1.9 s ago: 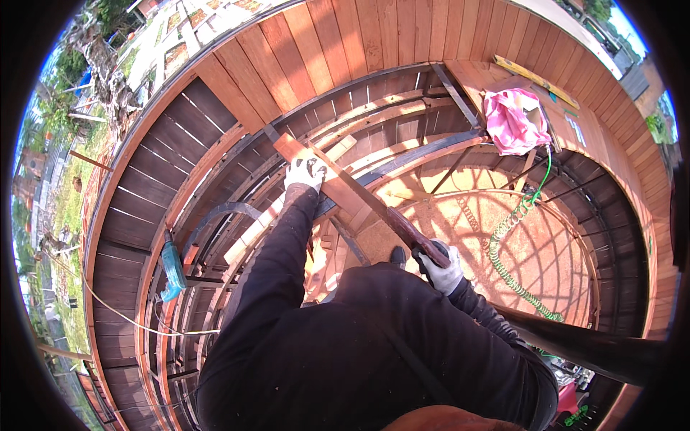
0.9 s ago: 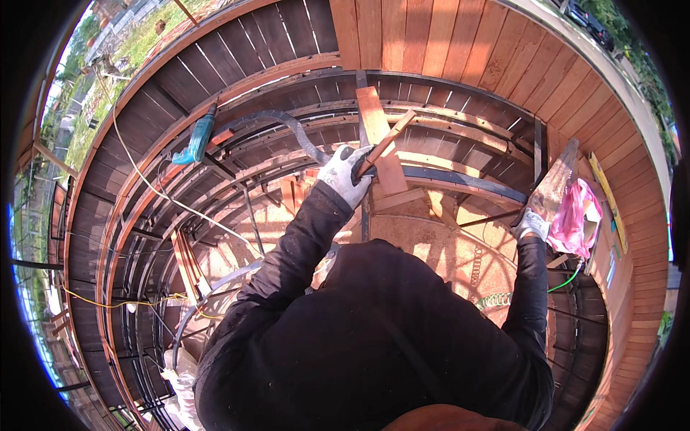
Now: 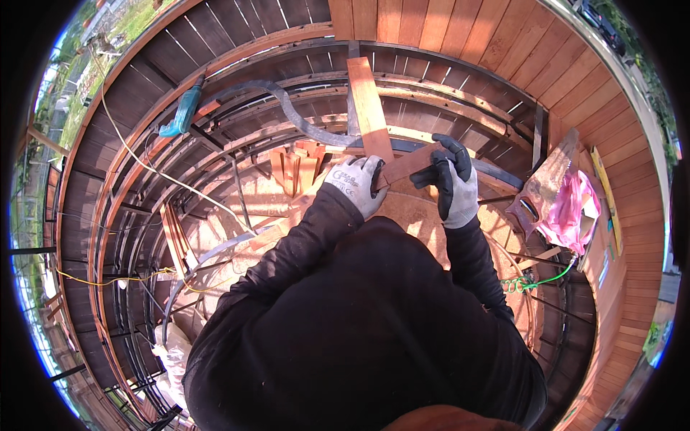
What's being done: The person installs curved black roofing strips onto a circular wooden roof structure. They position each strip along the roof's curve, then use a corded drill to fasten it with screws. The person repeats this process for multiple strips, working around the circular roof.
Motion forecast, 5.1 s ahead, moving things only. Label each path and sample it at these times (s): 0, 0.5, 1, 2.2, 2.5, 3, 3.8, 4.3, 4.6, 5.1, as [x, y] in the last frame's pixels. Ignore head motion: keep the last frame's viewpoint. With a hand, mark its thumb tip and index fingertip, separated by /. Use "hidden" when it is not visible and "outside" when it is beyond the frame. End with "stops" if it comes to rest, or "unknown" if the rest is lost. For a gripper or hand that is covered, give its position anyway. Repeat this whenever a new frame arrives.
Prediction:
short wooden piece: [411, 164] [376, 185] [323, 183] [389, 241] [378, 234] [372, 197] [324, 148] [329, 143] [326, 144] [323, 143]
long wooden plank: [369, 110] [369, 110] [369, 110] [370, 87] [380, 94] [383, 97] [385, 92] stops
left hand: [384, 186]/[377, 160] [357, 207]/[350, 192] [306, 198]/[301, 180] [384, 155]/[403, 153] [386, 142]/[403, 142] [368, 112]/[377, 100] [318, 135]/[324, 140] stops
right hand: [441, 154]/[437, 138] [413, 166]/[399, 159] [352, 171]/[343, 165] [392, 254]/[395, 248] [391, 252]/[385, 245] [373, 216]/[379, 208] [335, 170]/[337, 164] [339, 184]/[339, 183] [340, 169]/[338, 168] [329, 153]/[343, 126]

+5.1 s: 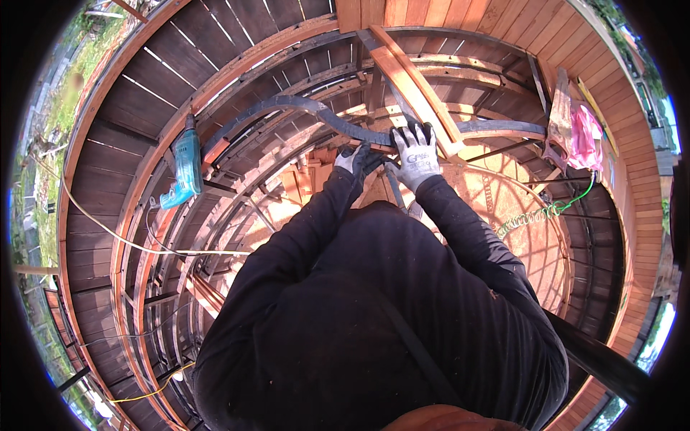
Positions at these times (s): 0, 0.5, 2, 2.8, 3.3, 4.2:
left hand: [365, 144]/[368, 144] [354, 145]/[360, 145] [354, 144]/[360, 146] [355, 138]/[361, 145] [355, 140]/[359, 145] [350, 157]/[349, 117]
right hand: [388, 159]/[396, 127] [389, 157]/[395, 129] [387, 155]/[373, 158] [389, 154]/[374, 158] [402, 166]/[406, 158] [391, 157]/[392, 129]

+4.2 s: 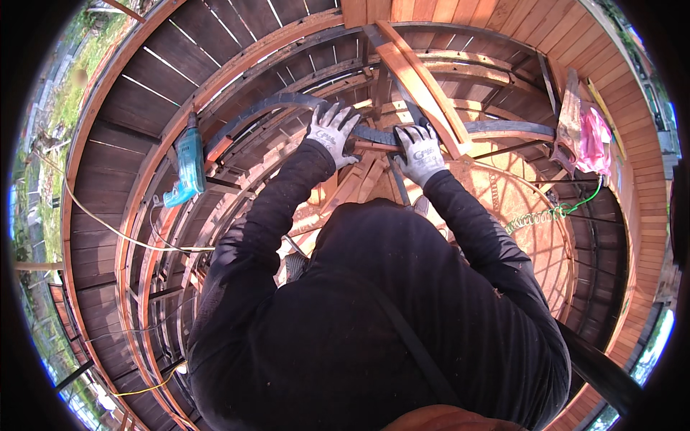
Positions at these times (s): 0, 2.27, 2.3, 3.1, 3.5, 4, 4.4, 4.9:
short wooden piece: [374, 145] [373, 149] [373, 149] [375, 144] [374, 144] [380, 144] [378, 162] [379, 164]
left hand: [355, 156]/[354, 115] [357, 155]/[357, 124] [357, 155]/[357, 124] [361, 150]/[359, 116] [361, 150]/[358, 115] [362, 141]/[368, 143] [360, 153]/[372, 154] [372, 172]/[376, 174]
right hand: [397, 156]/[398, 128] [394, 160]/[398, 133] [394, 160]/[398, 133] [395, 154]/[397, 127] [393, 155]/[396, 125] [393, 156]/[398, 126] [392, 181]/[391, 166] [397, 170]/[390, 164]

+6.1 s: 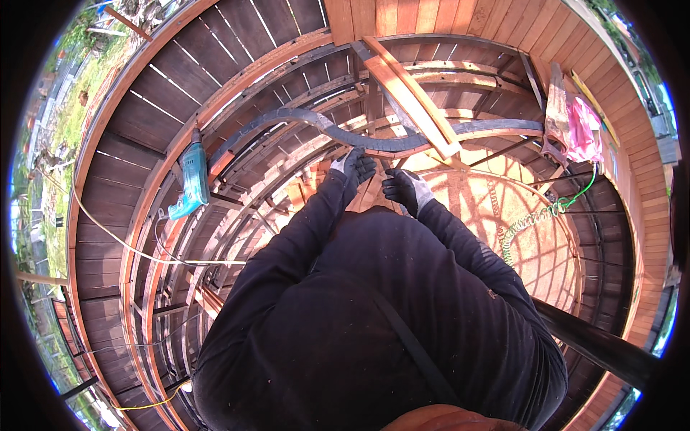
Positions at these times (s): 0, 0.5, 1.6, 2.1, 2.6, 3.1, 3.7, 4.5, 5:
short wooden piece: [374, 154] [378, 155] [377, 153] [380, 153] [376, 154] [380, 153] [378, 171] [384, 171] [387, 171]
left hand: [359, 147]/[365, 152] [364, 146]/[367, 150] [364, 146]/[368, 150] [364, 144]/[367, 149] [362, 147]/[364, 150] [364, 145]/[366, 150] [387, 177]/[385, 162] [548, 304]/[574, 279] [378, 160]/[380, 154]
right hand: [398, 170]/[387, 173] [398, 161]/[395, 162] [390, 161]/[397, 139] [399, 164]/[399, 132] [403, 208]/[410, 192] [405, 176]/[411, 149] [400, 222]/[405, 208] [437, 247]/[445, 243] [456, 240]/[463, 241]

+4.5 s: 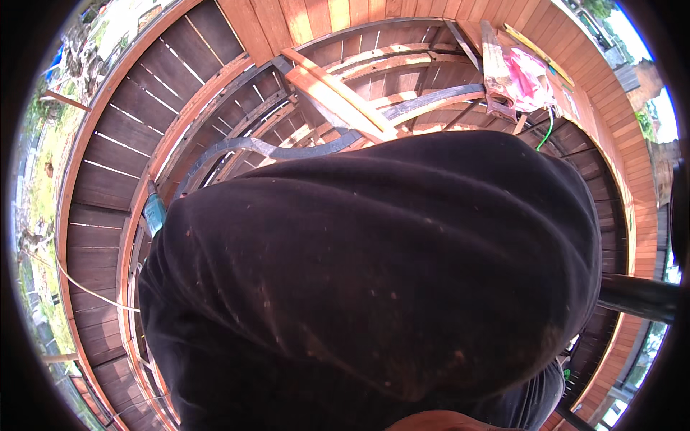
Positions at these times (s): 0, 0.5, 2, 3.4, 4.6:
short wooden piece: [318, 177] [323, 176] [403, 217] [402, 216] [395, 222]
left hand: [504, 269]/[532, 233] [311, 168]/[312, 162] [401, 216]/[396, 208] [400, 225]/[401, 212] [396, 217]/[395, 217]
right hand: [407, 233]/[415, 227] [425, 220]/[433, 219] [440, 202]/[442, 200] [434, 202]/[436, 200] [437, 216]/[442, 212]

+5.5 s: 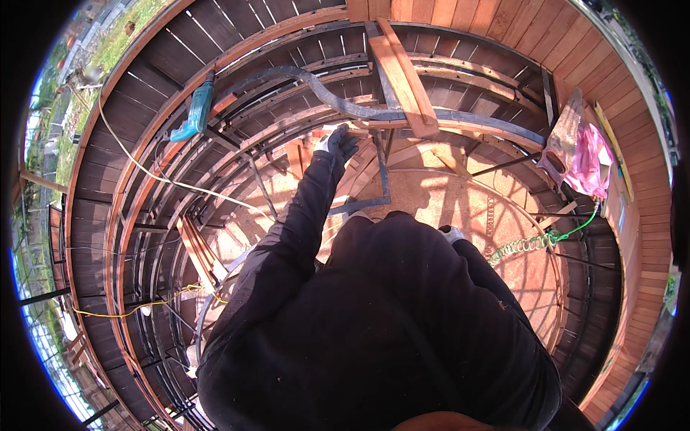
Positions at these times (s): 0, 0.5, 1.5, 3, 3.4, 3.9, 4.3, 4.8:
short wooden piece: [347, 130] [348, 121] [361, 124] [354, 121] stops
left hand: [342, 129]/[346, 128] [346, 115]/[351, 117] [357, 119]/[362, 118] [334, 113]/[330, 98] [341, 128]/[351, 101] stops
right hand: [434, 231]/[440, 233] [419, 242]/[430, 250] [399, 193]/[408, 184] [370, 133]/[383, 112] stops

